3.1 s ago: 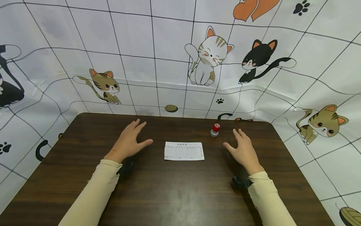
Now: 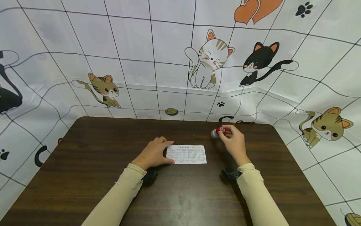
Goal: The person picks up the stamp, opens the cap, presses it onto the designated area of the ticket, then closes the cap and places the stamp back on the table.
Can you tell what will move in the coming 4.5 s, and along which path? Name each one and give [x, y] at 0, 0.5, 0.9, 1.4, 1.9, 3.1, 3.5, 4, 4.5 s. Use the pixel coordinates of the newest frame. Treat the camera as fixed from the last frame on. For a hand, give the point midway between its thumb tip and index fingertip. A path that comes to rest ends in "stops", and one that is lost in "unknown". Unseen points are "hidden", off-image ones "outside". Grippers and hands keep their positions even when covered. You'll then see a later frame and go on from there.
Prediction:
red-handled stamp: [218, 132] [219, 133] [218, 133] [217, 134] [216, 134] [210, 140] [204, 143] [199, 147] [197, 148]
translucent stamp cap: [214, 134] [214, 135] [212, 135] [212, 135] [211, 136] [204, 142] [200, 146] [197, 151] [195, 152]
right hand: [218, 130] [220, 131] [218, 131] [218, 132] [217, 133] [209, 139] [204, 142] [197, 144] [195, 145]

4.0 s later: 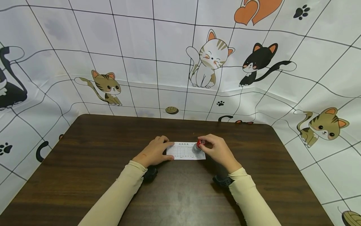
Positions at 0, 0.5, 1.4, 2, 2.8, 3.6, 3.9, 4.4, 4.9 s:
red-handled stamp: [199, 145] [197, 146] [197, 146] [196, 145] [197, 146] [195, 143] [190, 140] stops
translucent stamp cap: [196, 149] [195, 150] [195, 151] [195, 151] [194, 151] [191, 146] [184, 143] [180, 141] [180, 140]
left hand: [173, 150] [173, 150] [173, 150] [173, 150] [173, 149] [176, 145] [180, 143] stops
right hand: [196, 142] [195, 143] [194, 144] [195, 142] [194, 144] [193, 142] [191, 140] [189, 140] [186, 141]

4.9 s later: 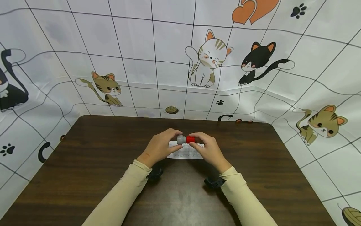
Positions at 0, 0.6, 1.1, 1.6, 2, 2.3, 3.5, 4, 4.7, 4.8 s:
red-handled stamp: [189, 139] [189, 140] [189, 140] [191, 137] [203, 130] [205, 130] stops
translucent stamp cap: [180, 139] [179, 140] [180, 141] [175, 138] [167, 130] [165, 130] [162, 131] stops
left hand: [180, 141] [180, 141] [180, 142] [176, 139] [166, 131] [166, 129] [161, 131] [161, 132] [176, 151] [176, 152]
right hand: [186, 140] [187, 140] [187, 141] [191, 138] [203, 131] [205, 131] stops

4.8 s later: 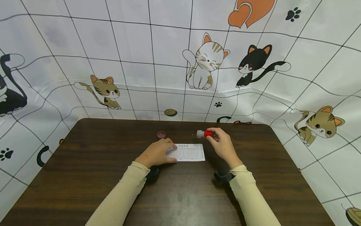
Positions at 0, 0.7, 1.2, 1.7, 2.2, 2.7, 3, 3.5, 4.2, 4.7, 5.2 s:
red-handled stamp: [205, 134] [204, 134] [204, 135] [204, 135] [204, 136] [201, 139] [198, 143] [198, 147] stops
right hand: [205, 134] [204, 134] [204, 134] [205, 135] [204, 133] [198, 137] [195, 140] [195, 146] stops

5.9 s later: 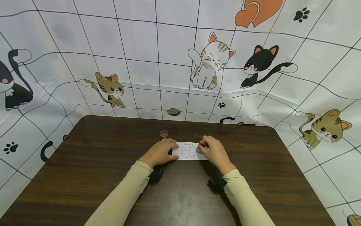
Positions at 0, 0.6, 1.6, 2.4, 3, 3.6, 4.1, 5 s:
red-handled stamp: [201, 147] [201, 146] [201, 147] [201, 147] [205, 139] [214, 135] stops
left hand: [177, 152] [177, 152] [177, 153] [177, 152] [177, 152] [177, 152] [176, 149] [164, 132]
right hand: [198, 146] [198, 146] [198, 147] [198, 147] [204, 134] [215, 133] stops

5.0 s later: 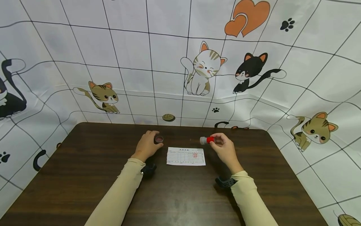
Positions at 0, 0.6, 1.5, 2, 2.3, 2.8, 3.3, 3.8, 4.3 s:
red-handled stamp: [208, 140] [207, 140] [205, 139] [204, 139] [203, 139] [203, 138] [202, 138] [199, 138] [193, 141]
translucent stamp cap: [159, 139] [158, 139] [165, 136] [168, 135] [167, 134] [169, 135] [170, 135] [173, 137] [177, 140]
left hand: [159, 138] [159, 140] [165, 136] [168, 135] [167, 135] [169, 135] [170, 134] [173, 137] [177, 140]
right hand: [208, 139] [208, 139] [206, 138] [206, 138] [205, 138] [204, 138] [203, 136] [200, 139] [195, 143]

